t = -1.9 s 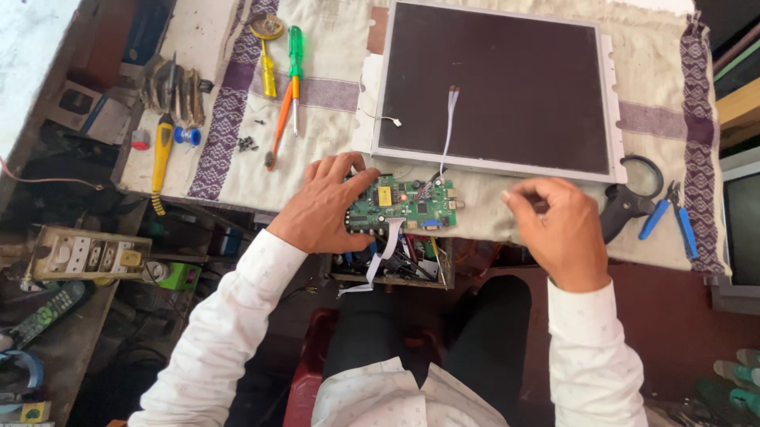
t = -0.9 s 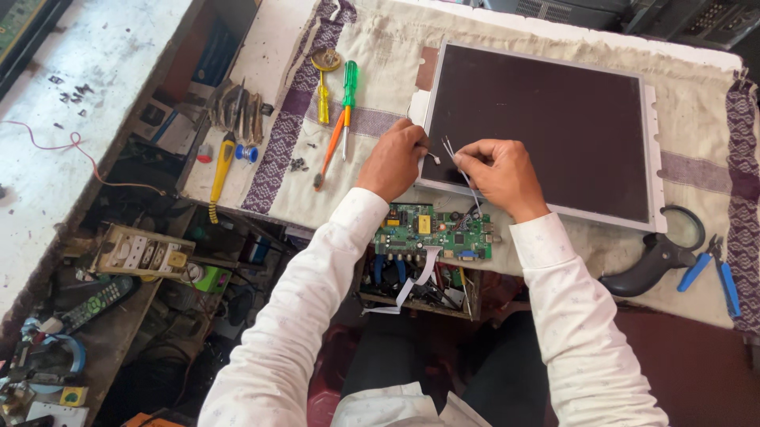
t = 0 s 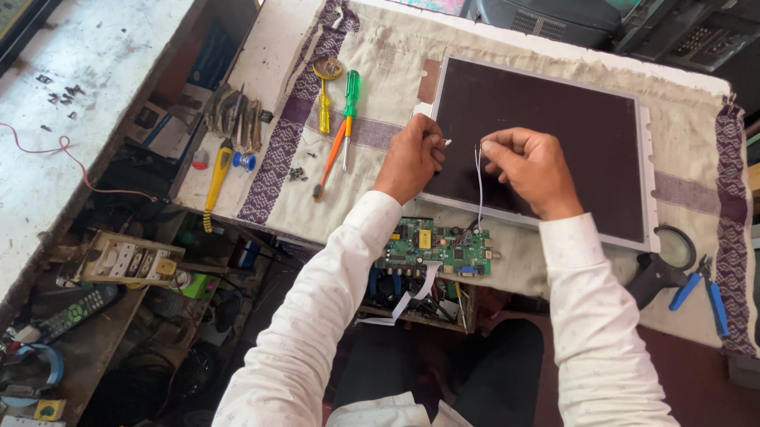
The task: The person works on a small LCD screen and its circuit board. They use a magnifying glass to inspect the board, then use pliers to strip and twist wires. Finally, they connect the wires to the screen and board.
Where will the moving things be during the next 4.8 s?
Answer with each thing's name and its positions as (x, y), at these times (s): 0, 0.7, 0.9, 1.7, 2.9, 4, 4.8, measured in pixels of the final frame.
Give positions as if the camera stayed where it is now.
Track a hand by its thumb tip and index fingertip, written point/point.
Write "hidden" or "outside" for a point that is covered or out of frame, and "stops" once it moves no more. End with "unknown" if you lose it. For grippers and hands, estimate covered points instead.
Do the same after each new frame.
white two-core wire: (481, 186) (486, 183) (484, 182) (485, 189) (466, 194) stops
thin screen lead with white connector: (444, 142) (445, 136) (447, 134) (461, 141) (469, 149) stops
left hand: (434, 138)/(435, 140) (440, 141)/(444, 128) (444, 140)/(445, 137) (449, 141)/(449, 139) (451, 149)/(452, 143) (468, 171)/(457, 166) (468, 172)/(464, 164)
right hand: (487, 145)/(482, 143) (456, 132)/(460, 132) (458, 135)/(462, 132) (508, 167)/(505, 168) (465, 163)/(462, 168) (479, 164)/(471, 162) (482, 163)/(483, 165)

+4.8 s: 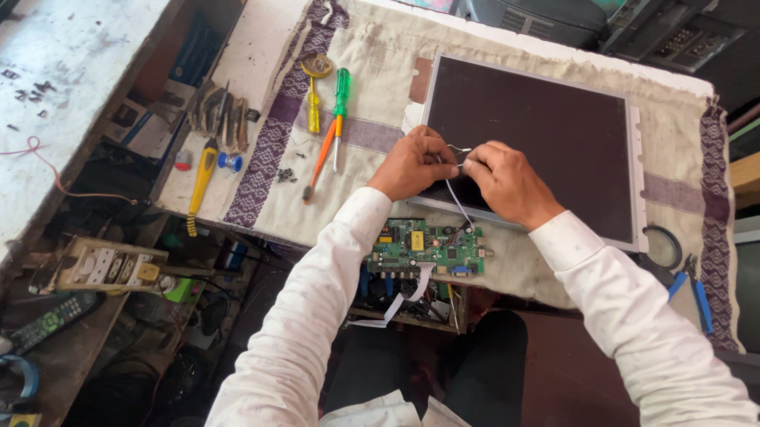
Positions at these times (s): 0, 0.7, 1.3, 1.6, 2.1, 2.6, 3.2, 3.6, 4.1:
left hand: (457, 174)/(452, 166) (452, 174)/(448, 168) (450, 175)/(444, 169) (447, 172)/(436, 168) (442, 160)/(437, 160) (446, 160)/(440, 160) (447, 163)/(443, 157) (447, 166)/(441, 162) (446, 162)/(443, 150)
right hand: (470, 165)/(472, 166) (467, 166)/(469, 178) (464, 169)/(462, 167) (464, 155)/(458, 141) (465, 148)/(461, 151) (462, 157)/(460, 156) (458, 154)/(455, 153) stops

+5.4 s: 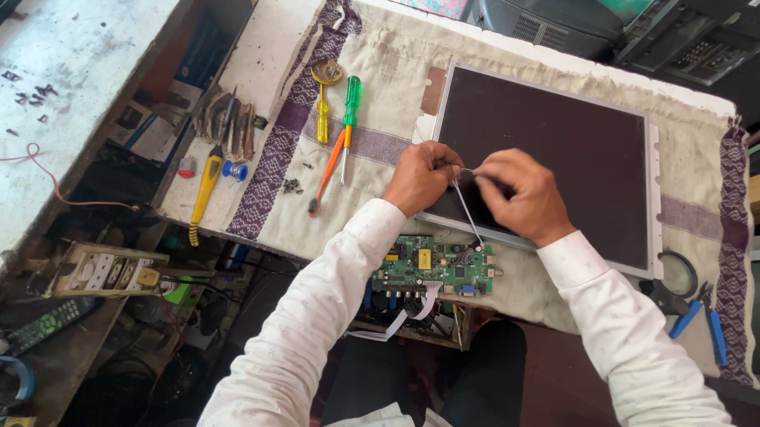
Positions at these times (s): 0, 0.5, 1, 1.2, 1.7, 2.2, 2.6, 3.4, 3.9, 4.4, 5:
right hand: (479, 178)/(479, 170) (464, 171)/(470, 166) (466, 170)/(473, 166) (474, 170)/(476, 160) (466, 171)/(464, 168) (473, 180)/(469, 170) (472, 164)/(467, 162) (464, 172)/(466, 165) (474, 174)/(471, 161) (467, 173)/(464, 168) (464, 174)/(465, 168)

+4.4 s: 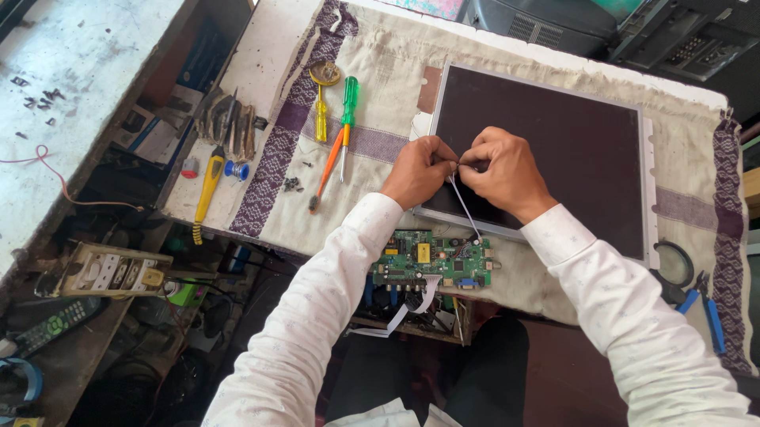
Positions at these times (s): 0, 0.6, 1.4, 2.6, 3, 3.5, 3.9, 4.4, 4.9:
thin screen lead with white connector: (457, 165) (456, 166) (442, 158) (438, 163) (431, 160) (430, 161) (430, 161) (431, 161) (447, 172)
left hand: (452, 166)/(452, 163) (451, 166)/(452, 163) (452, 176)/(436, 166) (452, 180)/(456, 175) (454, 180)/(454, 178) stops
right hand: (465, 167)/(461, 161) (462, 168)/(462, 162) (465, 170)/(463, 157) (469, 179)/(462, 160) (471, 173)/(468, 178) (470, 179)/(470, 177) (482, 182)/(481, 162) (480, 165)/(488, 184) (458, 176)/(453, 170)

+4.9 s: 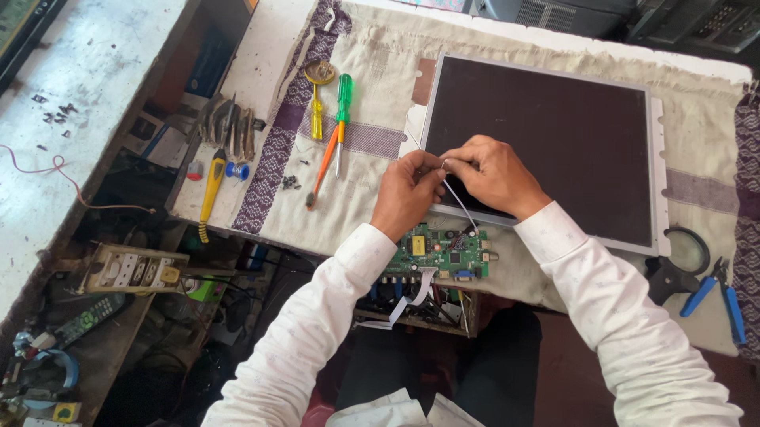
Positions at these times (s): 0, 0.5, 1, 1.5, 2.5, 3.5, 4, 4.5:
white two-core wire: (457, 199) (453, 195) (446, 164) stops
left hand: (443, 171)/(444, 171) (428, 156)/(436, 141) (431, 151)/(435, 150) (429, 152)/(440, 136) (434, 159)/(436, 153) (442, 154)/(442, 157) stops

